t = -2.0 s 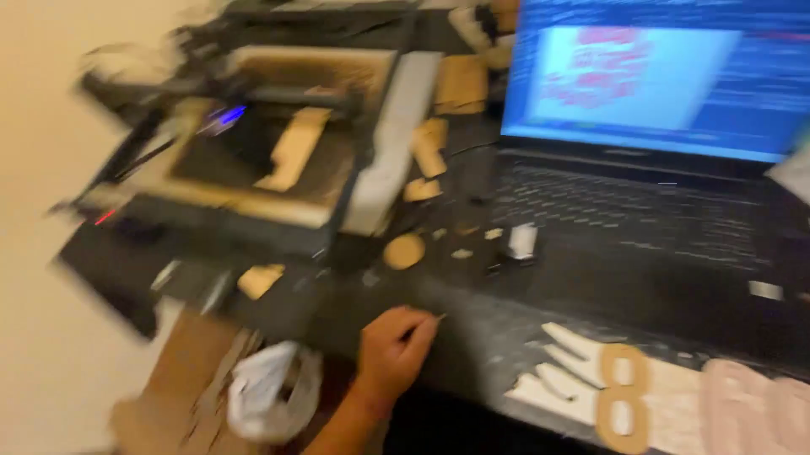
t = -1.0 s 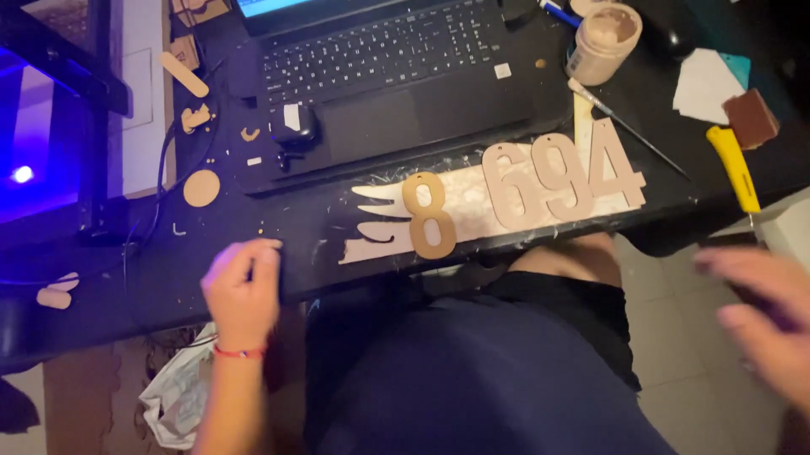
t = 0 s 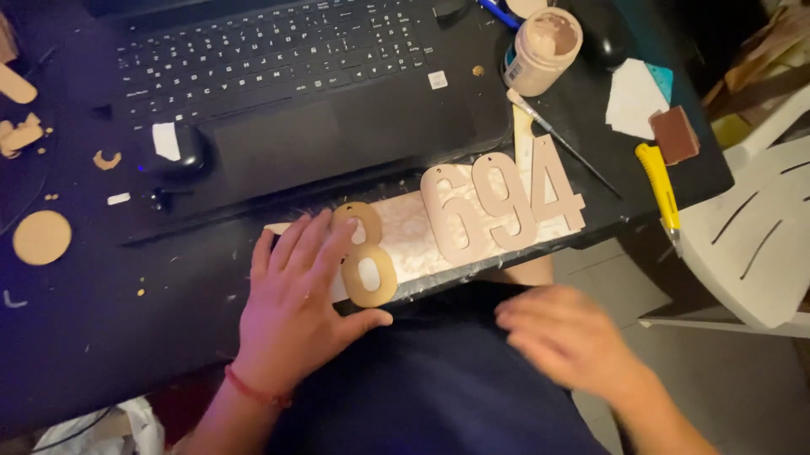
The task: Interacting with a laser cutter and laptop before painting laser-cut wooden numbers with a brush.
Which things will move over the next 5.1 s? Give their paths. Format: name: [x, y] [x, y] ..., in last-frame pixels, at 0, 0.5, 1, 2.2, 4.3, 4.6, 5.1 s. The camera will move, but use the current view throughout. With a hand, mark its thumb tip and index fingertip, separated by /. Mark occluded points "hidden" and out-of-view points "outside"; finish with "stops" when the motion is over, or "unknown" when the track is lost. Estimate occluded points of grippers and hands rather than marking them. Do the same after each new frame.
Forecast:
wooden number 8: [362, 253] [362, 253] [362, 253] [497, 374] [324, 279] [349, 249] [443, 251]
black-handled paintbrush: [566, 144] [561, 136] [629, 139] [617, 356] outside outside [724, 327]
left hand: [393, 321]/[351, 225] [391, 319]/[346, 220] [384, 315]/[350, 226] [468, 372]/[515, 365] [333, 258]/[338, 247] [373, 271]/[360, 234] [432, 294]/[444, 269]
right hand: [512, 339]/[501, 324] [553, 137]/[553, 139] [632, 137]/[626, 152] [563, 359]/[533, 352] [612, 1]/[606, 1] outside [725, 342]/[746, 334]

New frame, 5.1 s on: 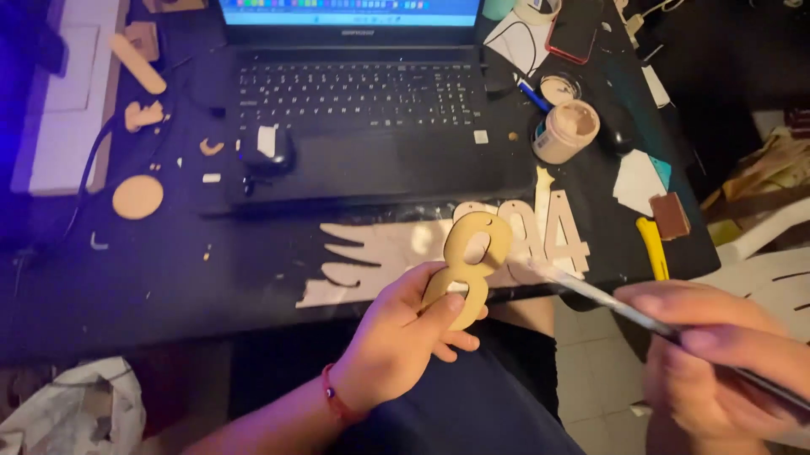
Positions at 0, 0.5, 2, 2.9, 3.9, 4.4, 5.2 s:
wooden number 8: [466, 270] [451, 337] [433, 343] [442, 361] [437, 347] stops
black-handled paintbrush: [683, 339] [658, 398] [624, 442] [646, 382] outside outside [587, 442]
left hand: [458, 295]/[468, 281] [432, 370]/[457, 360] [420, 373]/[445, 370] [425, 388]/[447, 396] [421, 381]/[435, 387] [422, 380]/[434, 391] [419, 381]/[431, 394]
right hand: [683, 348]/[698, 344] [608, 385]/[626, 383] [584, 426]/[605, 435] [598, 362]/[606, 379] [530, 412]/[555, 408] [509, 439]/[526, 437] [515, 406]/[531, 396]

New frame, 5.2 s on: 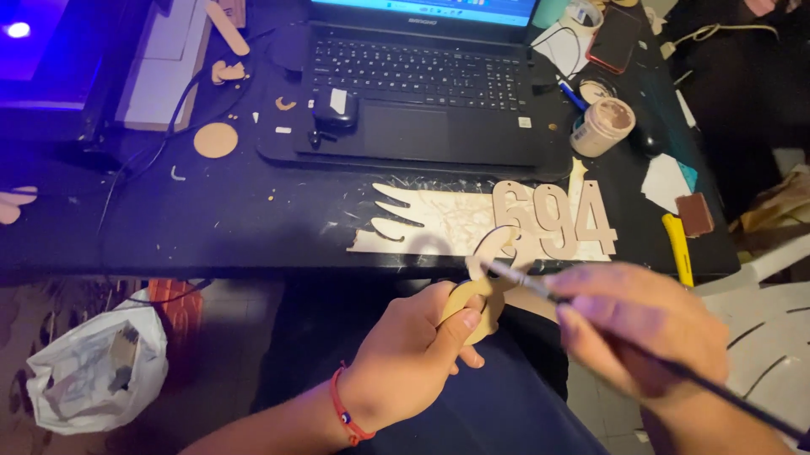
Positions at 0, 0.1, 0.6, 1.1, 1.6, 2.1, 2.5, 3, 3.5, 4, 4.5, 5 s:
wooden number 8: [483, 284] [484, 287] [481, 282] [480, 284] [475, 282] [478, 281] [479, 282] [472, 282] [477, 289] [476, 274] [474, 272] [472, 264]
black-handled paintbrush: [633, 345] [662, 326] [677, 334] [666, 344] [662, 352] [610, 370] [631, 366] [678, 337] [678, 314] [652, 364] [610, 380] [634, 363]
left hand: [471, 309]/[477, 328] [471, 308]/[481, 322] [466, 305]/[483, 312] [468, 304]/[485, 313] [465, 301]/[481, 314] [468, 303]/[480, 320] [468, 304]/[480, 319] [466, 299]/[477, 316] [467, 308]/[475, 324] [458, 300]/[472, 315] [459, 295]/[479, 307] [457, 290]/[477, 300]
right hand: [566, 321]/[583, 308] [595, 300]/[619, 289] [616, 310]/[637, 301] [593, 304]/[619, 298] [594, 318]/[625, 314] [570, 339]/[560, 326] [561, 335]/[573, 323] [628, 320]/[651, 326] [627, 298]/[646, 302] [618, 339]/[621, 327] [558, 355]/[574, 360] [583, 331]/[604, 342]

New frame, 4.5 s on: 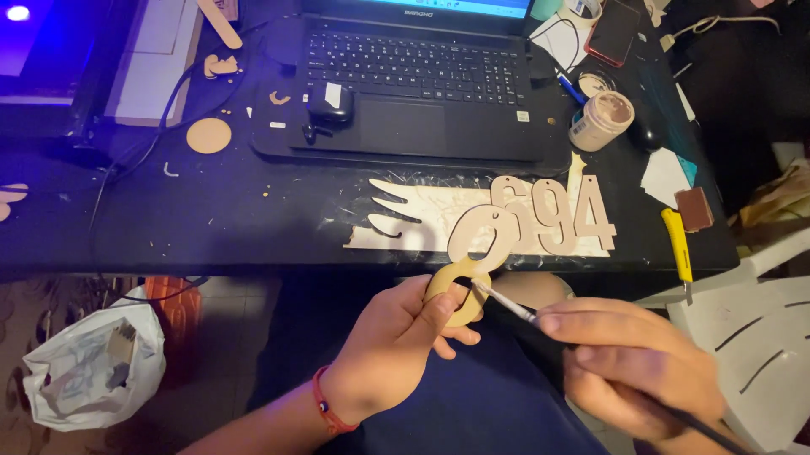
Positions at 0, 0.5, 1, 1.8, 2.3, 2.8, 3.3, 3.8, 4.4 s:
black-handled paintbrush: [607, 374] [632, 357] [640, 355] [627, 342] [632, 315] [615, 313] [601, 321] [584, 357] [577, 363]
left hand: [455, 288]/[476, 300] [453, 284]/[474, 294] [452, 284]/[471, 295] [453, 318]/[458, 315] [450, 319]/[455, 320] [450, 322]/[452, 327] [450, 320]/[451, 329] [448, 319]/[451, 327] [449, 305]/[451, 310]
right hand: [555, 349]/[571, 354] [580, 325]/[602, 336] [595, 315]/[623, 332] [569, 311]/[579, 335] [574, 303]/[591, 315] [561, 301]/[576, 321] [539, 320]/[553, 321] [538, 366]/[534, 341] [543, 348]/[538, 333]

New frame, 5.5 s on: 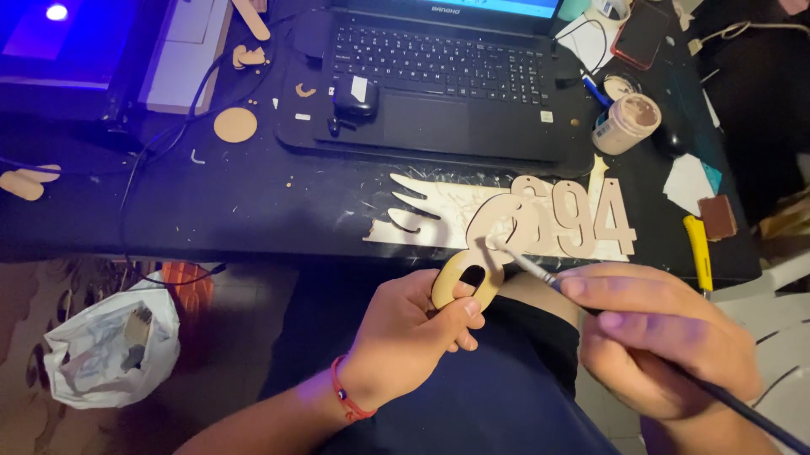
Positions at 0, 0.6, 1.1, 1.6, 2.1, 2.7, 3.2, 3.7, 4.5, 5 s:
wooden number 8: [487, 254] [487, 258] [484, 260] [486, 258] [484, 261] [471, 242] [394, 239] [341, 225] [453, 207] [470, 207]
black-handled paintbrush: [645, 351] [635, 349] [675, 298] [649, 346] [676, 300] [647, 348] [775, 85] [715, 74] [751, 284] [646, 317]
left hand: [473, 303]/[473, 305] [474, 310]/[474, 311] [471, 310]/[473, 312] [469, 308]/[470, 308] [466, 308]/[469, 311] [460, 292]/[478, 289] [383, 280]/[382, 264] [334, 264]/[330, 249] [437, 257]/[436, 251] [454, 260]/[446, 264]
right hand: [573, 317]/[604, 327] [570, 318]/[580, 314] [596, 268]/[617, 271] [576, 313]/[591, 315] [583, 260]/[603, 266] [604, 325]/[618, 333] [745, 96]/[757, 79] [674, 100]/[676, 91] [750, 293]/[786, 286] [600, 298]/[624, 308]

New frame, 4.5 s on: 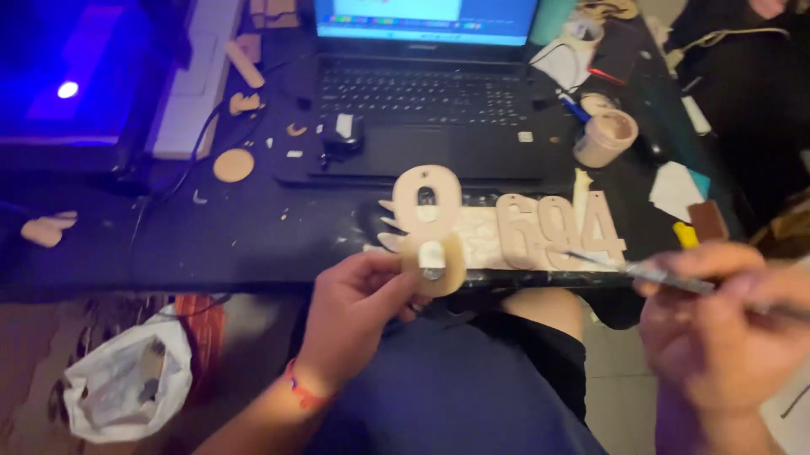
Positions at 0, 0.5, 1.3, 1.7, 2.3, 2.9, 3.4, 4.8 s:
black-handled paintbrush: [709, 289] [611, 326] [615, 316] [612, 309] [607, 306] [592, 326] [586, 314] [586, 355]
left hand: [416, 277]/[416, 272] [429, 280]/[422, 284] [420, 286]/[406, 297] [417, 289]/[403, 304] [411, 289]/[396, 301] [404, 282]/[392, 291] [403, 286]/[392, 295] [398, 280]/[387, 291]
right hand: [708, 298]/[741, 290] [569, 310]/[590, 318] [561, 306]/[585, 307] [567, 314]/[593, 303] [566, 305]/[591, 305] [540, 320]/[563, 316] [532, 312]/[552, 304] [533, 348]/[551, 341]

